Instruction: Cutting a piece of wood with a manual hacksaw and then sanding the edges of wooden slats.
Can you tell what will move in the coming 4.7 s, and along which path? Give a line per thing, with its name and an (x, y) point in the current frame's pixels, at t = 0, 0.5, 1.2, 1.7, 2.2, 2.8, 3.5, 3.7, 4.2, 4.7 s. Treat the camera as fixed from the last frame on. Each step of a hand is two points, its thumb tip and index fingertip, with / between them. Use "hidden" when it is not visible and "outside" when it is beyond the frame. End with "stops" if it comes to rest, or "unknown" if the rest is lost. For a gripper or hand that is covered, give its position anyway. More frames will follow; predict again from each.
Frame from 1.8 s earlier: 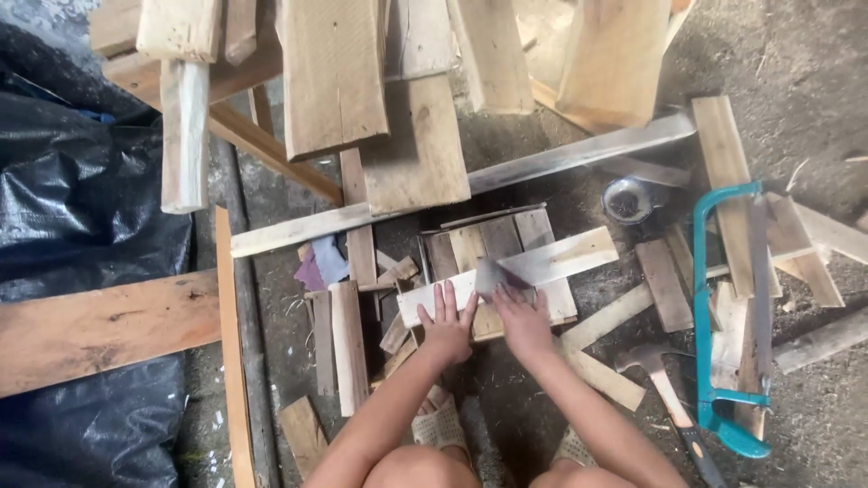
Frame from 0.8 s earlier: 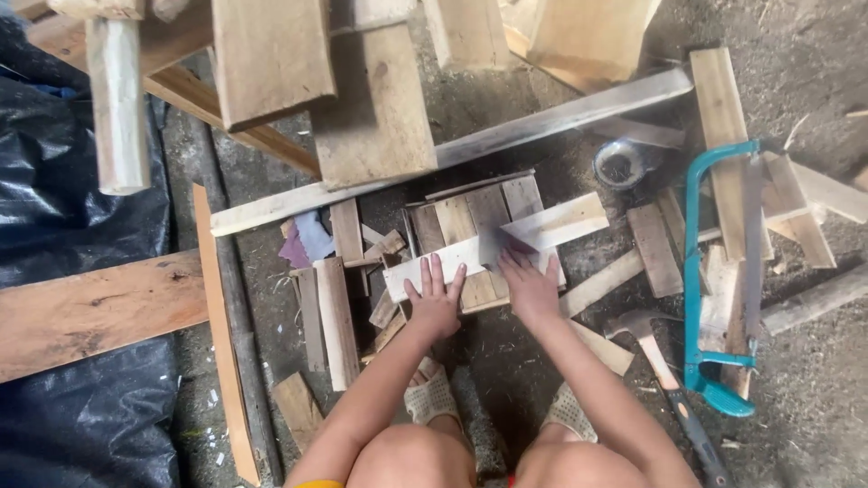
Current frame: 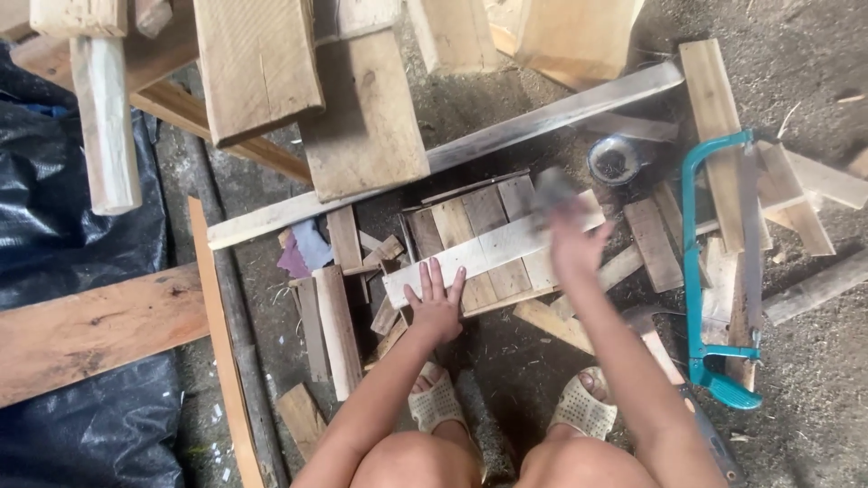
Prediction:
folded gray and maroon sandpaper: (557, 197) (573, 187) (480, 268) (417, 272) (467, 268) (454, 256) (452, 251) (386, 252) (398, 249) (384, 243)
left hand: (456, 323)/(458, 269) (457, 322)/(460, 267) (459, 321)/(446, 271) (422, 293)/(424, 280) (474, 294)/(481, 275) (469, 281)/(471, 261) (455, 277)/(458, 256) (408, 275)/(404, 252) (420, 271)/(418, 248) (408, 262)/(403, 243)
right hand: (556, 233)/(547, 212) (568, 230)/(562, 209) (500, 298)/(487, 286) (484, 300)/(494, 246) (501, 251)/(525, 216) stops

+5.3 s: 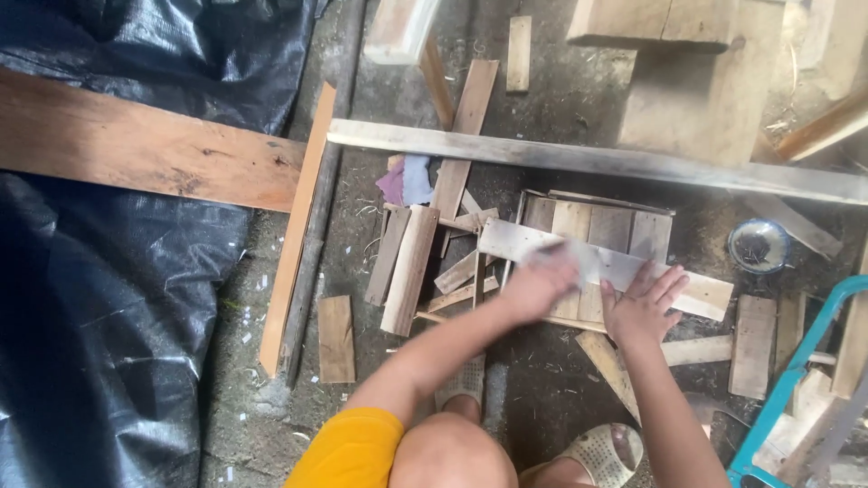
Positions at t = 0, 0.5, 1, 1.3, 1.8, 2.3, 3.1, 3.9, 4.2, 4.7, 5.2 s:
pale flat wooden slat: (605, 268) (607, 267) (604, 267) (609, 270) (608, 269) (605, 267) (606, 266) (607, 266) (610, 263) (616, 264) (628, 277)
folded gray and maroon sandpaper: (564, 260) (539, 250) (567, 280) (499, 227) (500, 223) (511, 227) (575, 274) (525, 224) (586, 276) (741, 288) (642, 259)
left hand: (560, 276)/(573, 259) (545, 274)/(558, 256) (561, 303)/(577, 288) (510, 256)/(515, 233) (511, 253)/(521, 236) (517, 257)/(527, 236) (572, 305)/(584, 286) (530, 259)/(539, 238) (581, 307)/(585, 295) (556, 270)/(565, 240) (545, 297)/(566, 275)
right hand: (607, 277)/(653, 262) (610, 277)/(654, 261) (607, 280)/(650, 263) (607, 280)/(653, 263) (608, 280)/(656, 264) (608, 277)/(653, 263) (608, 282)/(654, 267) (611, 281)/(655, 268) (607, 296)/(647, 267) (712, 312)/(723, 297) (637, 286)/(629, 272)

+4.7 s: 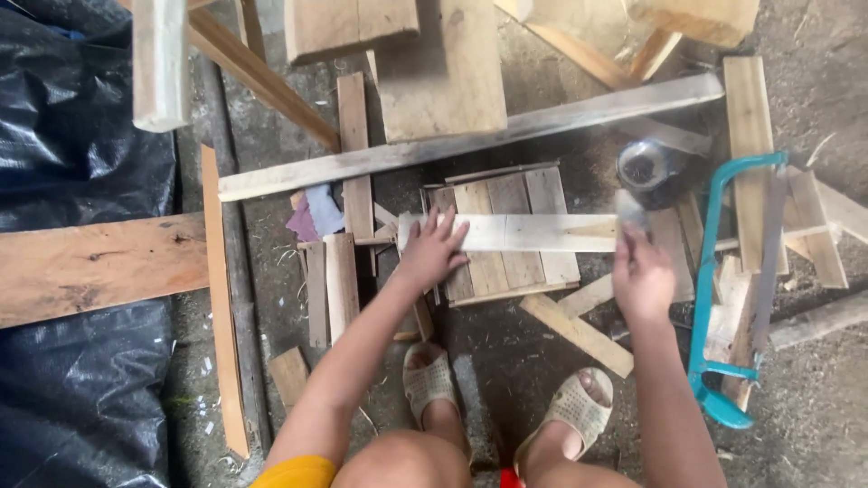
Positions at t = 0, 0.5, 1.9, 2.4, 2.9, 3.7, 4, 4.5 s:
pale flat wooden slat: (519, 233) (535, 240) (539, 244) (534, 244) (536, 249) (548, 235) (534, 290) (542, 296)
folded gray and maroon sandpaper: (631, 216) (544, 219) (519, 262) (526, 255) (512, 262) (694, 295) (633, 234) (555, 254)
left hand: (468, 259)/(468, 228) (471, 286)/(482, 258) (472, 289)/(479, 254) (470, 283)/(478, 254) (469, 292)/(478, 257) (479, 290)/(487, 269) (482, 316)/(483, 314) (475, 336)/(479, 336)
right hand: (616, 246)/(620, 229) (547, 245)/(539, 234) (518, 294)/(513, 266) (525, 288)/(519, 269) (516, 293)/(510, 279) (686, 310)/(685, 300) (618, 266)/(622, 243) (542, 273)/(535, 258)

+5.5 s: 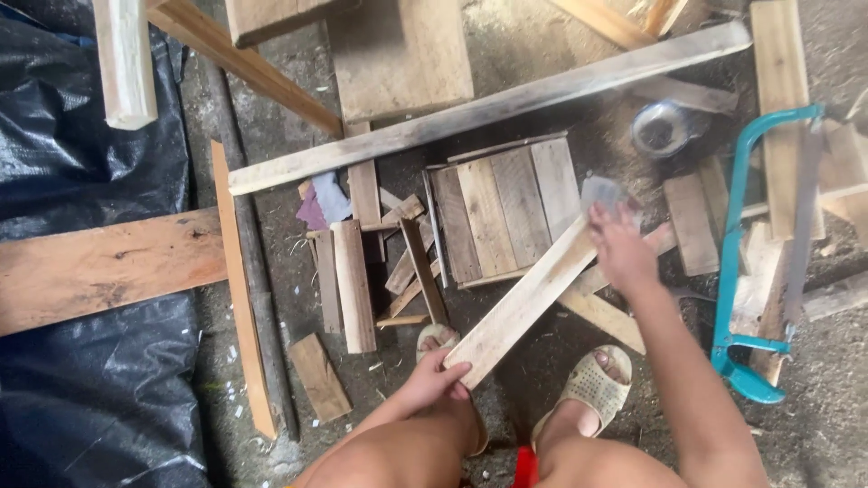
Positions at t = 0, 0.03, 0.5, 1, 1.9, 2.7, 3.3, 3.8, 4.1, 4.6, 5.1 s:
pale flat wooden slat: (534, 293) (533, 295) (528, 296) (539, 289) (546, 278) (550, 258) (525, 275) (528, 283) (530, 276) (532, 283) (536, 294)
folded gray and maroon sandpaper: (608, 202) (599, 205) (607, 215) (565, 267) (516, 317) (544, 281) (612, 195) (589, 240) (640, 195) (617, 198) (567, 241)
left hand: (468, 368)/(471, 364) (468, 369)/(471, 365) (452, 344)/(455, 346) (455, 345)/(462, 348) (463, 333)/(465, 341) (462, 305)/(473, 321) (442, 323)/(448, 337) (435, 332)/(438, 348) (437, 336)/(442, 349) (443, 336)/(448, 347) (442, 337)/(439, 351)
right hand: (590, 241)/(584, 225) (583, 248)/(577, 239) (594, 251)/(586, 239) (565, 282)/(604, 271) (522, 344)/(506, 320) (535, 316)/(527, 293) (597, 222)/(597, 202) (577, 266)/(578, 241) (618, 214)/(626, 195) (595, 229)/(599, 213) (557, 267)/(555, 244)

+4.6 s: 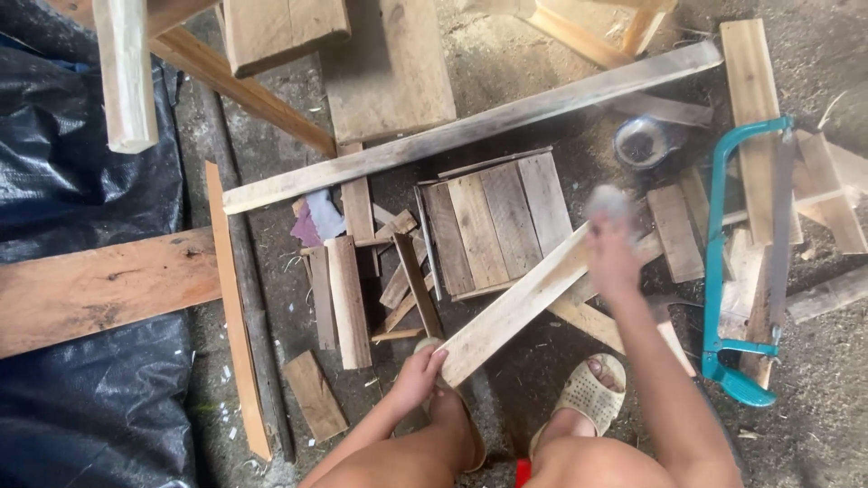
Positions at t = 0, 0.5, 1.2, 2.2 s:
pale flat wooden slat: (529, 294) (533, 304) (541, 305) (546, 236)
folded gray and maroon sandpaper: (609, 209) (562, 252) (607, 236) (687, 272)
left hand: (442, 349)/(447, 359) (441, 350)/(438, 364) (443, 349)/(443, 362) (460, 287)/(458, 265)
right hand: (589, 240)/(592, 224) (553, 277)/(551, 255) (598, 263)/(595, 242) (662, 324)/(679, 302)

